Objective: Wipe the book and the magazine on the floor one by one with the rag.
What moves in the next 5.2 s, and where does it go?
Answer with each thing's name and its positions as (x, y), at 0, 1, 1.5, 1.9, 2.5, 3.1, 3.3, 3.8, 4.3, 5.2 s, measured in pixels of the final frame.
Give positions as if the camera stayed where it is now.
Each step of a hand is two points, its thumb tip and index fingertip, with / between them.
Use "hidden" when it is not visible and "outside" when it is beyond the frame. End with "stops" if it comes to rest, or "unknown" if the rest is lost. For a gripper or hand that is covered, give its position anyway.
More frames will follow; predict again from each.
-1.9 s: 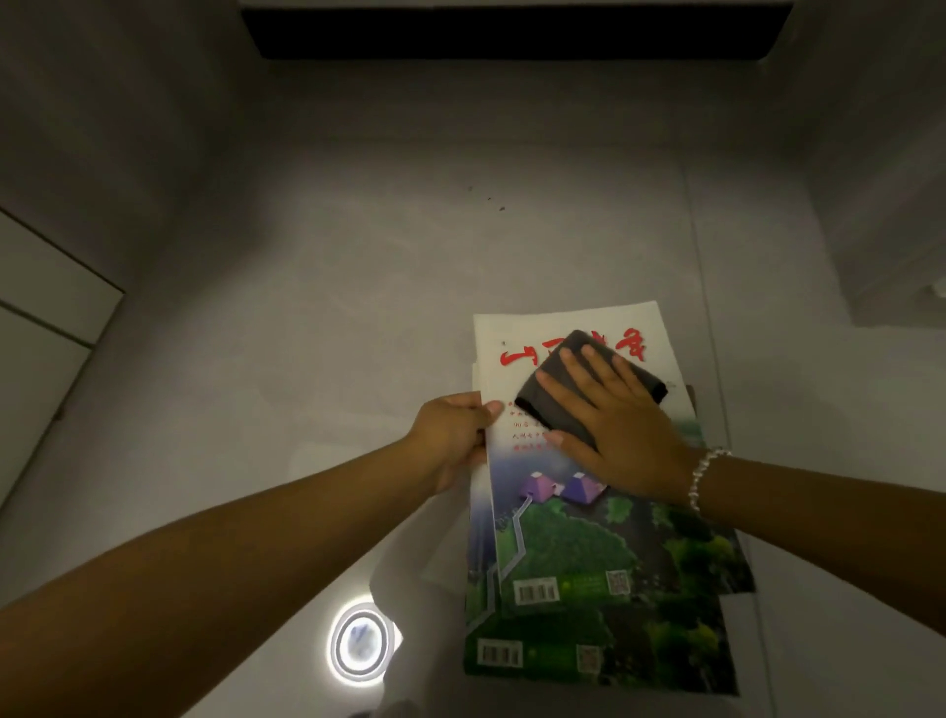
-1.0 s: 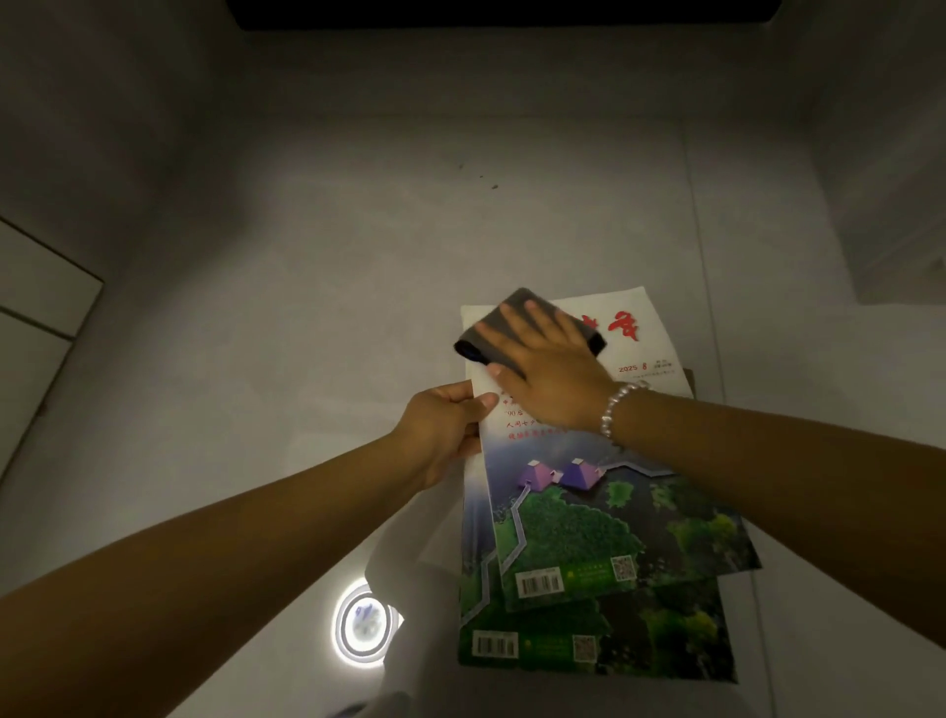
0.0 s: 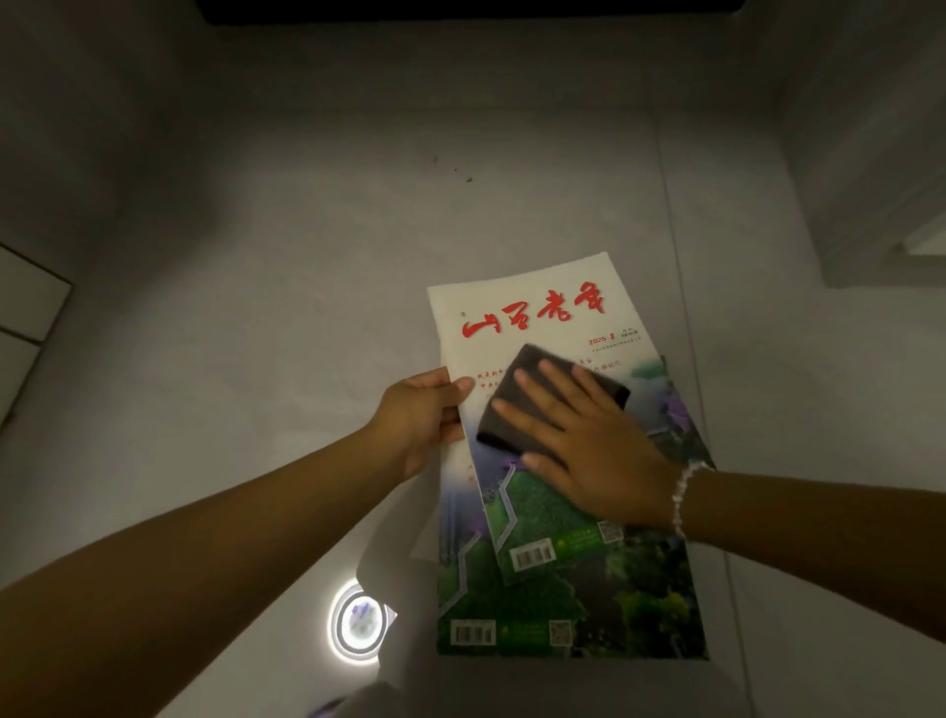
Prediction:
dark grey rag: (550, 404) (537, 453) (569, 426) (557, 346) (507, 389) (515, 377) (531, 372) (646, 238) (671, 374) (586, 351)
magazine with green landscape cover: (557, 406) (537, 379) (540, 384) (540, 388) (533, 392) (544, 392) (536, 383) (544, 340) (530, 446) (554, 443)
left hand: (468, 384)/(480, 377) (443, 376)/(449, 368) (444, 377)/(449, 369) (436, 375)/(451, 367) (431, 373)/(457, 369) (462, 330)/(493, 331) (470, 311)/(507, 307) (454, 279)/(434, 291) (455, 396)/(421, 368) (455, 389)/(469, 381)
right hand: (524, 442)/(505, 395) (517, 497)/(492, 444) (543, 462)/(524, 413) (518, 386)/(498, 333) (487, 428)/(456, 374) (501, 338)/(478, 336) (494, 332)/(484, 339) (591, 228)/(555, 243) (640, 322)/(641, 344) (545, 398)/(530, 349)

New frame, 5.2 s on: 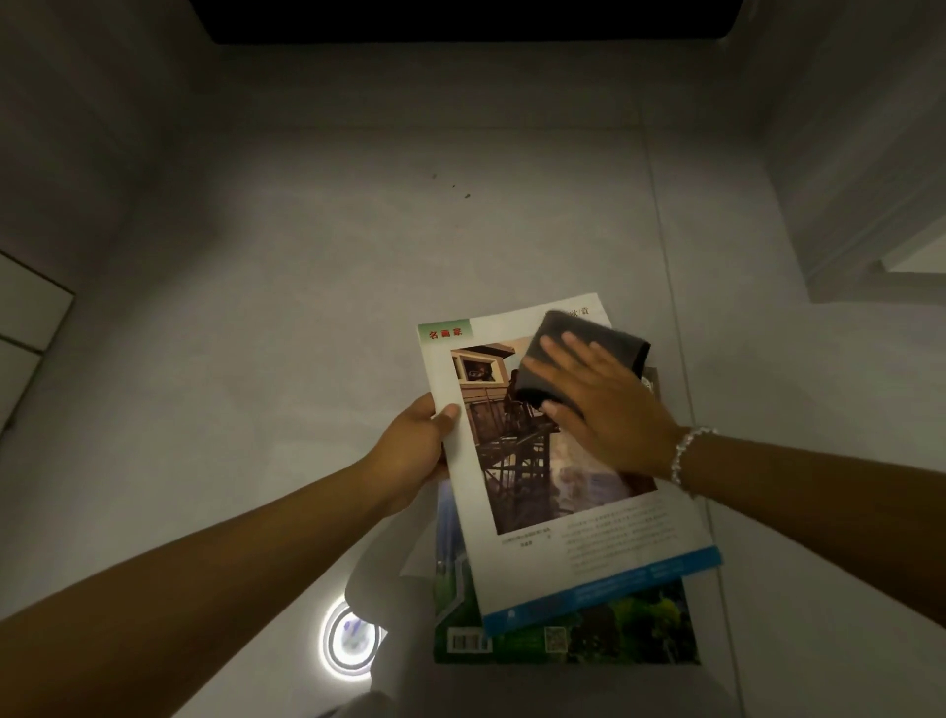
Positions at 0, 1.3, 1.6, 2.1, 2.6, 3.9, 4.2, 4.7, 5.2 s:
dark grey rag: (581, 363) (533, 335) (537, 400) (533, 469) (509, 483) (581, 353) (572, 365) (604, 285) (623, 286)
magazine with green landscape cover: (550, 452) (554, 457) (550, 455) (540, 434) (523, 403) (520, 416) (527, 425) (479, 399) (501, 400)
left hand: (454, 399)/(467, 391) (457, 400)/(470, 393) (438, 387)/(469, 397) (438, 381)/(458, 374) (421, 376)/(436, 365) (432, 359)/(448, 358) (463, 379)/(468, 370) (416, 345)/(422, 338) (435, 344)/(444, 349)
right hand: (541, 408)/(526, 360) (492, 349)/(492, 306) (511, 434)/(488, 392) (512, 509)/(481, 465) (496, 520)/(465, 475) (543, 382)/(533, 332) (548, 377)/(528, 357) (615, 240)/(600, 264) (608, 245)/(589, 262)

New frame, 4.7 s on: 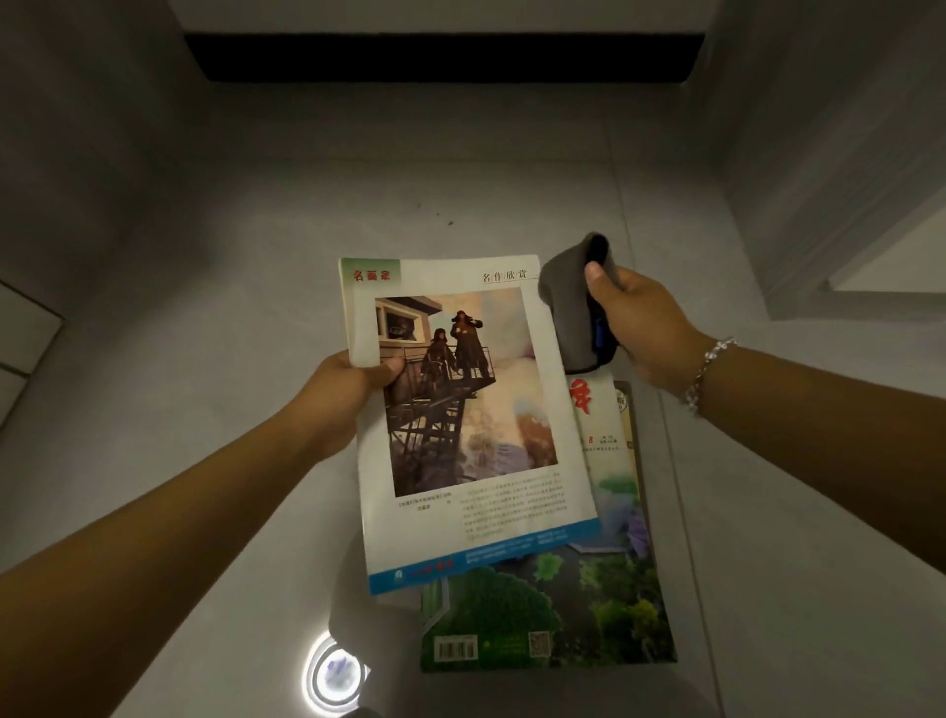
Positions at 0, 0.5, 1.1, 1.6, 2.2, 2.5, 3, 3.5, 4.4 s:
dark grey rag: (576, 303) (594, 304) (589, 377) (677, 458) (681, 454) (605, 401) (585, 293) outside hidden
magazine with green landscape cover: (463, 412) (483, 412) (456, 380) (455, 390) (452, 407) (485, 404) (520, 288) outside hidden
left hand: (401, 361)/(407, 355) (420, 359)/(428, 364) (390, 344)/(387, 343) (379, 354)/(374, 352) (383, 349)/(379, 349) (441, 328)/(443, 323) (481, 175)/(526, 176) (396, 25)/(296, 10) unknown
right hand: (585, 262)/(573, 284) (579, 267)/(563, 282) (558, 344)/(558, 373) (622, 402)/(632, 424) (624, 399)/(641, 428) (567, 340)/(579, 376) (509, 232)/(503, 268) outside unknown

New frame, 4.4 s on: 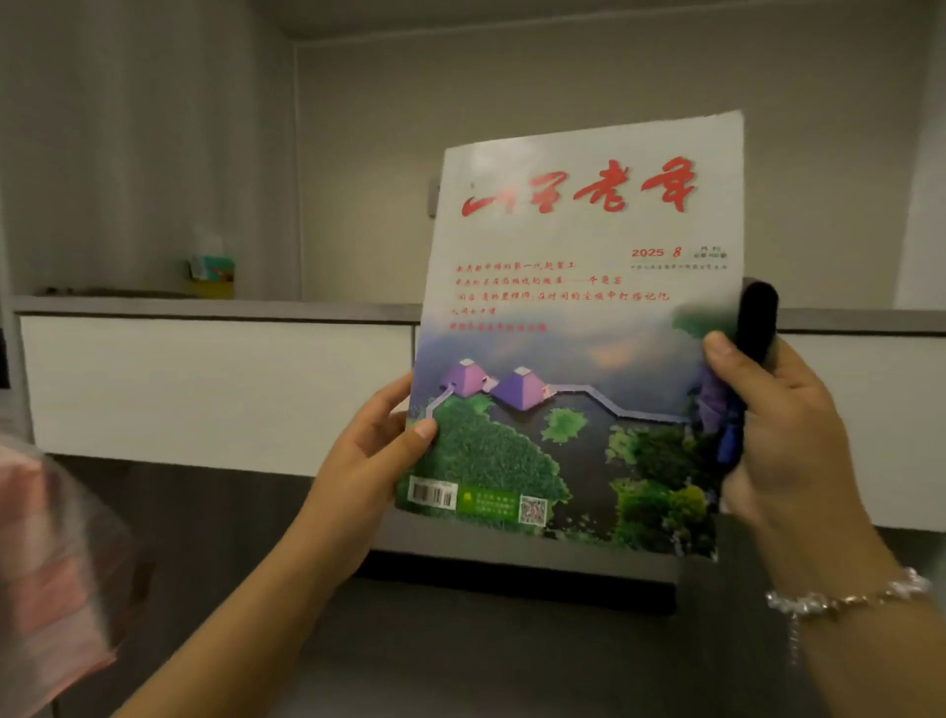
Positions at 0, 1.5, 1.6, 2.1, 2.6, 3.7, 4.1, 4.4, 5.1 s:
dark grey rag: (751, 363) (676, 344) (670, 348) (596, 548) outside outside outside outside outside
magazine with green landscape cover: (573, 343) (584, 266) (585, 265) (592, 277) hidden hidden hidden hidden hidden
magazine with green landscape cover: (538, 716) (538, 716) (538, 716) (538, 716) (538, 716) outside outside outside outside
left hand: (430, 429)/(435, 376) (538, 251)/(477, 253) (541, 248)/(477, 253) (510, 436)/(495, 414) outside outside outside outside outside
right hand: (707, 334)/(709, 351) (693, 244)/(704, 283) (693, 255)/(699, 292) (609, 462)/(613, 501) outside outside outside outside outside

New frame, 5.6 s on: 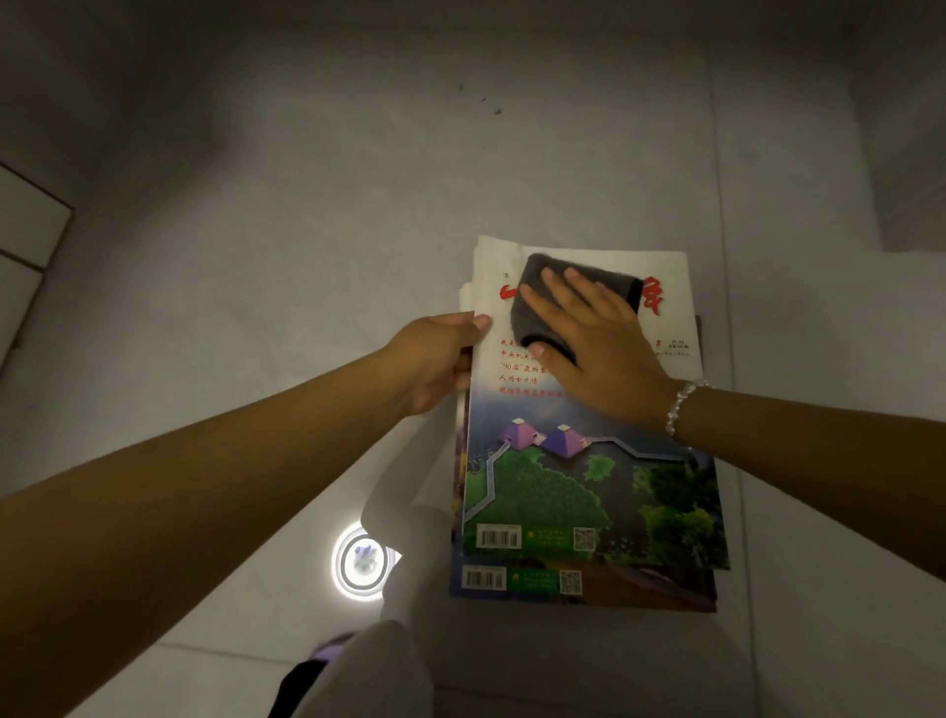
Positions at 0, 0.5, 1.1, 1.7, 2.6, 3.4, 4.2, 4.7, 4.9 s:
dark grey rag: (573, 305) (537, 280) (552, 285) (652, 292) (595, 361) (564, 393) (603, 407) (612, 409) (641, 385)
magazine with green landscape cover: (591, 397) (596, 397) (598, 396) (594, 399) (593, 364) (600, 361) (597, 354) (597, 358) (586, 357)
left hand: (485, 323)/(495, 328) (484, 336)/(499, 332) (482, 334)/(493, 329) (481, 334)/(491, 329) (499, 321)/(504, 326) (486, 325)/(496, 326) (481, 327)/(487, 328) (476, 327)/(482, 331) (466, 332)/(468, 336)
right hand: (529, 344)/(525, 287) (497, 300)/(481, 256) (529, 310)/(502, 270) (601, 318)/(601, 270) (557, 396)/(543, 341) (511, 436)/(511, 367) (560, 447)/(543, 387) (564, 450)/(544, 395) (606, 427)/(583, 373)

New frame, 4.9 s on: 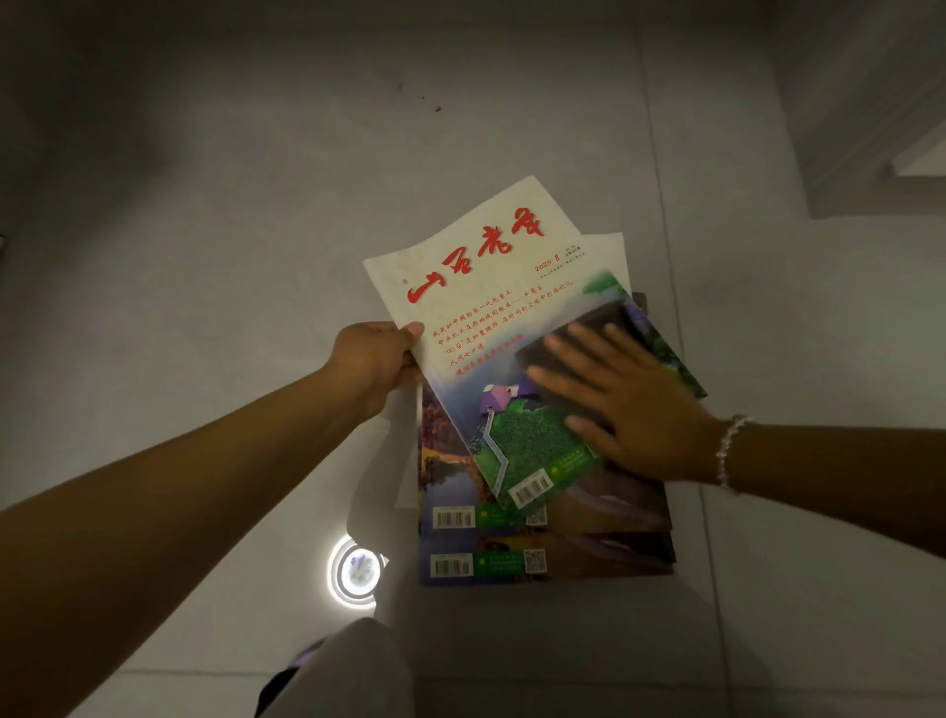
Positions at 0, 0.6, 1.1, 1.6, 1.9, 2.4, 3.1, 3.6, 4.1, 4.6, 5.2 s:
dark grey rag: (591, 364) (527, 310) (540, 275) (621, 212) (628, 294) (599, 264) (566, 262) (542, 252) (577, 295) (587, 334) (606, 385)
magazine with green landscape cover: (526, 340) (525, 341) (533, 320) (514, 305) (511, 347) (513, 379) (533, 391) (535, 388) (528, 374) (516, 363) (512, 361)
left hand: (419, 328)/(422, 332) (419, 291)/(440, 298) (432, 233)/(490, 248) (395, 251)/(429, 271) (405, 320)/(401, 322) (427, 337)/(412, 337) (430, 347)/(440, 342) (427, 348)/(437, 343) (423, 330)/(444, 332) (421, 329)/(438, 327) (419, 330)/(432, 327)
right hand: (561, 408)/(536, 358) (494, 291)/(480, 264) (497, 229)/(486, 252) (568, 160)/(550, 181) (591, 243)/(576, 258) (574, 221)/(557, 211) (508, 271)/(500, 231) (493, 260)/(483, 222) (542, 335)/(521, 290) (565, 382)/(531, 341) (588, 443)/(550, 406)

